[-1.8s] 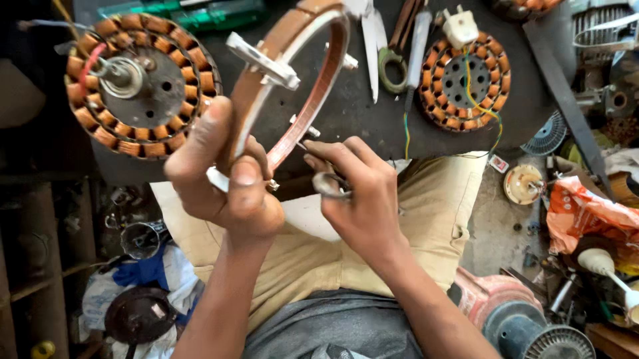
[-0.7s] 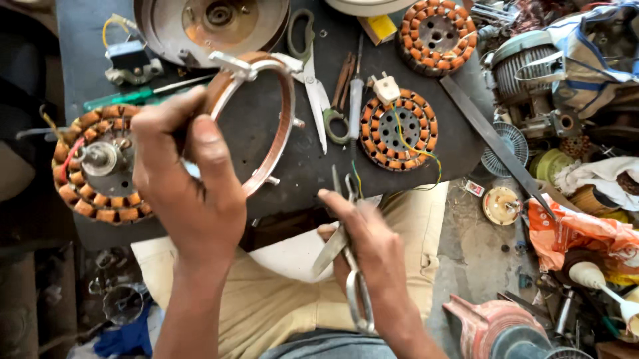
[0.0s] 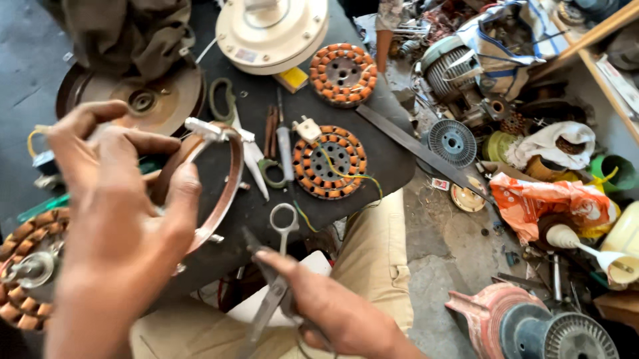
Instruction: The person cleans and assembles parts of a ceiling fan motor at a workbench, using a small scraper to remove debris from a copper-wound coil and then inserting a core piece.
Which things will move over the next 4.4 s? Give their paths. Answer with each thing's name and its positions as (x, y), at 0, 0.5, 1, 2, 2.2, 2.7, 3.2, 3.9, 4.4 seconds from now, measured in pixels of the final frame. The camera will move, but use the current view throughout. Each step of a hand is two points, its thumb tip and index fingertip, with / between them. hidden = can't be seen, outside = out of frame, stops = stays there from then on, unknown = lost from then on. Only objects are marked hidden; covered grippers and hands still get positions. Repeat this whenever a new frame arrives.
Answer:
copper and silver rotor ring: (200, 184) (184, 192) (143, 173) (116, 192) (118, 186) (161, 231) (192, 238) (191, 225) (196, 231)
all-metal scissors: (280, 281) (278, 281) (265, 269) (231, 221) (217, 218) (251, 280) (266, 273) (260, 255) (266, 263)
left hand: (184, 172)/(156, 138) (173, 157)/(174, 118) (142, 189)/(116, 166) (138, 203)/(112, 175) (132, 202)/(107, 181) (148, 247)/(141, 225) (208, 248)/(179, 227) (203, 238)/(180, 225) (213, 243)/(190, 230)
right hand: (308, 321)/(264, 256) (303, 300)/(268, 260) (301, 292)/(246, 232) (233, 232)/(221, 200) (219, 228)/(201, 205) (252, 290)/(236, 252) (255, 284)/(249, 253) (260, 265)/(252, 238) (243, 269)/(246, 251)

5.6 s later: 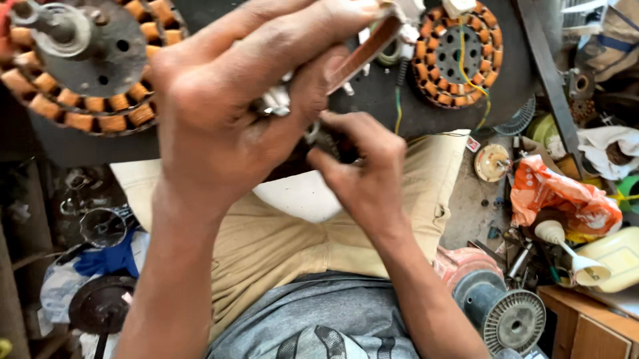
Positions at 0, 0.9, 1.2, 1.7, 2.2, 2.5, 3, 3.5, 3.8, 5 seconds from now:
copper and silver rotor ring: (344, 55) (352, 45) (357, 38) (348, 32) (334, 41) (319, 53) (327, 53) (322, 49) outside (286, 64)
all-metal scissors: (329, 145) (331, 140) (373, 157) (364, 128) (344, 145) (346, 135) (334, 138) (367, 147) (378, 159) outside
left hand: (297, 64)/(332, 21) (300, 67)/(346, 19) (307, 52)/(353, 7) (332, 48)/outside (300, 39)/outside (284, 37)/(296, 1) (296, 50)/(311, 3) (299, 48)/(310, 1) outside (313, 73)/(310, 37)
right hand: (315, 150)/(324, 113) (316, 146)/(323, 110) (352, 126)/(351, 115) (346, 111)/(357, 109) (326, 126)/(336, 122) (328, 127)/(336, 122) (327, 132)/(334, 125) (347, 132)/(352, 131) (359, 155)/(361, 153) outside

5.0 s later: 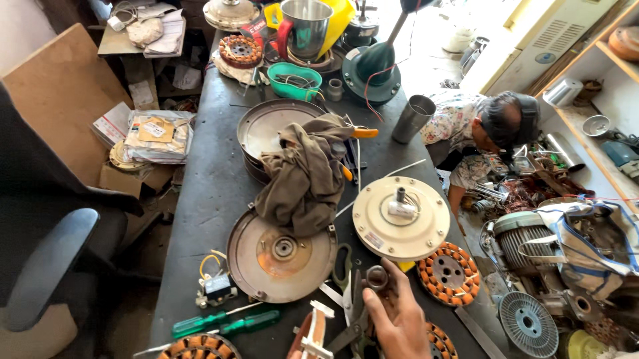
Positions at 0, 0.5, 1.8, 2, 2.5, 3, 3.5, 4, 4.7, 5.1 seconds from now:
copper and silver rotor ring: (312, 339) outside outside outside outside outside outside outside outside outside
all-metal scissors: (361, 321) outside stops
round grey metal cover plate: (280, 130) (280, 130) (280, 130) (281, 144) (311, 119) (355, 158) (327, 140) (291, 142) (281, 146) (281, 146)
small grey metal piece: hidden hidden hidden hidden hidden hidden hidden hidden (322, 155) (379, 206)
left hand: (331, 344)/(326, 316) outside/(336, 351) outside outside outside outside/(319, 346) outside outside outside outside
right hand: (369, 293)/(382, 263) (323, 227)/(324, 187) (297, 211)/(284, 175) (293, 176)/(293, 163) (346, 138)/(347, 127) (391, 189)/(395, 177) (366, 168)/(369, 156) (318, 174)/(318, 165) (304, 161)/(309, 155) (354, 218)/(366, 192)

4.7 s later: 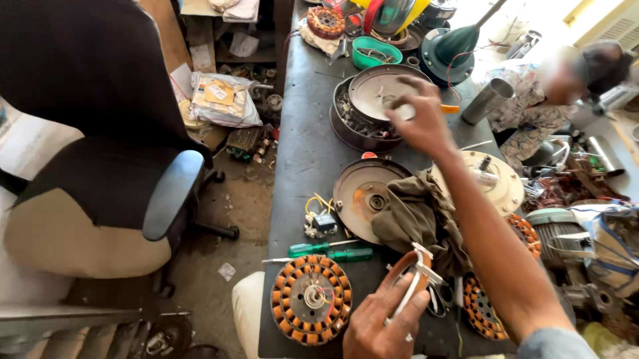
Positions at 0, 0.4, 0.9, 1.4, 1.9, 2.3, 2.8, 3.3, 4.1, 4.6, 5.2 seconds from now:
copper and silver rotor ring: (407, 284) (409, 283) (399, 277) (403, 282) (399, 286) (395, 285) (389, 283) (384, 287) (380, 287) stops
small grey metal piece: (404, 112) (460, 161) (426, 225) (387, 294) (381, 303) (382, 299) hidden hidden (378, 293) (373, 296) (373, 291)
left hand: (412, 304)/(420, 291) (408, 307)/(416, 283) (397, 298)/(405, 272) (410, 306)/(406, 276) (385, 291)/(391, 273) (380, 290)/(385, 272) (378, 289)/(385, 274) (378, 292)/(381, 275) (367, 291)/(369, 275) stops
right hand: (387, 115)/(391, 111) (434, 170)/(448, 148) (420, 238)/(420, 213) (387, 303)/(388, 281) (380, 308)/(380, 292) (382, 307)/(384, 288) (381, 300)/(378, 290) (372, 304)/(383, 283) (378, 298)/(379, 284) (375, 303)/(377, 290) (375, 298)/(378, 285)

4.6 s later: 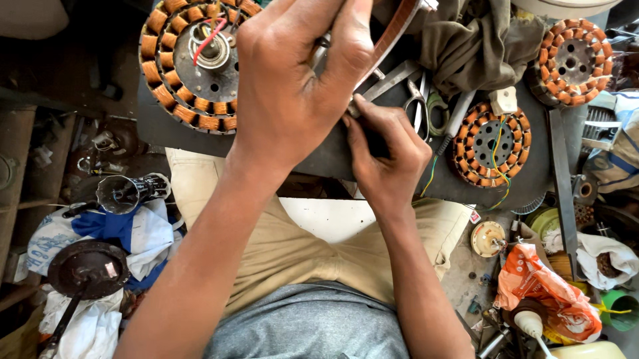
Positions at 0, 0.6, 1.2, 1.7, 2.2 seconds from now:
copper and silver rotor ring: (369, 40) (372, 42) (383, 38) (378, 38) (384, 45)
small grey metal piece: (353, 107) (356, 100) (356, 102) (359, 101) (365, 98)
left hand: (353, 27)/(359, 2) (349, 20)/outside (353, 19)/outside (356, 13)/outside (362, 3)/outside
right hand: (353, 119)/(362, 98) (356, 113)/(367, 89) (350, 111)/(363, 88) (352, 110)/(365, 91) (360, 104)/(375, 87)

